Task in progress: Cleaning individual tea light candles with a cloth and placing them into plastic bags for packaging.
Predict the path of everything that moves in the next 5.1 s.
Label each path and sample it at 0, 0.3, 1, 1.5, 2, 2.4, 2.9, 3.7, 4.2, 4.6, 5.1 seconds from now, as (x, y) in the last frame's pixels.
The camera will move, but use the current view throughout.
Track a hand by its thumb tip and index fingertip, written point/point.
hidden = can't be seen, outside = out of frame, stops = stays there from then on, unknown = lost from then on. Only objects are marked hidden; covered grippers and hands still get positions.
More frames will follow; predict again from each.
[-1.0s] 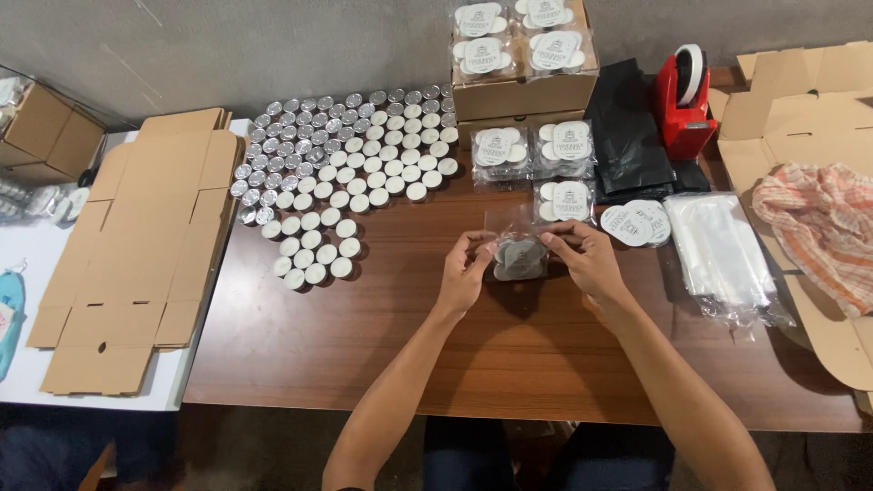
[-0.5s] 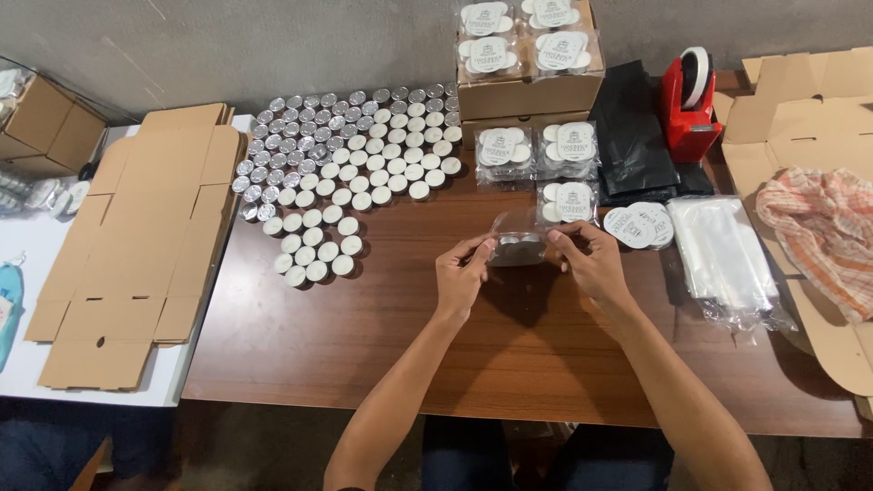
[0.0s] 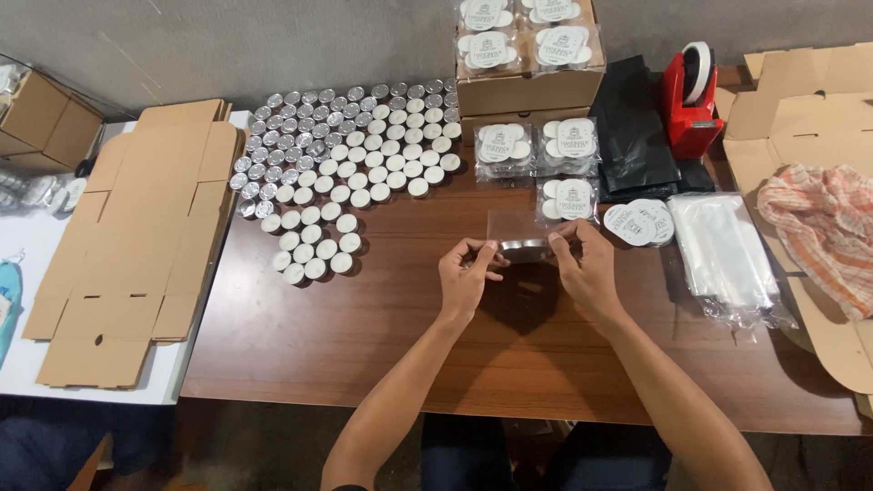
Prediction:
clear plastic bag of tea lights with label: (522, 250) (524, 252) (520, 251) (522, 250) (525, 252) (523, 254) (518, 249) (518, 250) (517, 249) (515, 252) (541, 259)
left hand: (494, 244)/(498, 247) (493, 247)/(497, 256) (491, 247)/(496, 251) (511, 262)/(506, 238) (513, 264)/(508, 237) (511, 255)/(506, 246) (512, 253)/(506, 236) (510, 254)/(509, 243) (509, 255)/(508, 244) (510, 256)/(506, 247) (524, 272)/(534, 260)
right hand: (554, 234)/(553, 242) (556, 239)/(560, 251) (536, 252)/(538, 240) (539, 258)/(536, 236) (540, 252)/(537, 238) (537, 248)/(535, 232) (616, 189)/(617, 184) (719, 116)/(711, 108) (706, 132)/(704, 130) (690, 139)/(699, 141) (610, 202)/(597, 212)

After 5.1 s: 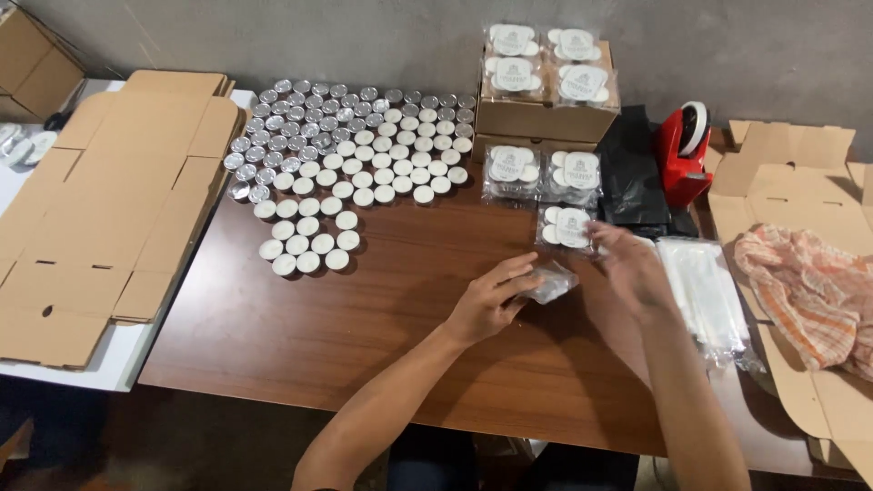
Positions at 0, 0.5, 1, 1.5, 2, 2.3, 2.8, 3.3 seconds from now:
clear plastic bag of tea lights with label: (548, 282) (549, 293) (547, 295) (558, 299) (538, 273) (560, 261) (573, 221) (573, 221)
left hand: (529, 292)/(542, 282) (542, 297)/(552, 298) (544, 301)/(559, 301) (537, 297)/(554, 289) (533, 274)/(527, 263) (517, 268)/(521, 264) (517, 272)/(525, 270) (518, 274)/(526, 271)
right hand: (615, 237)/(602, 244) (559, 285)/(552, 290) (552, 290)/(544, 284) (564, 282)/(548, 280) (545, 281)/(548, 267) (576, 258)/(583, 246) (585, 228)/(610, 213) (563, 246)/(570, 230)

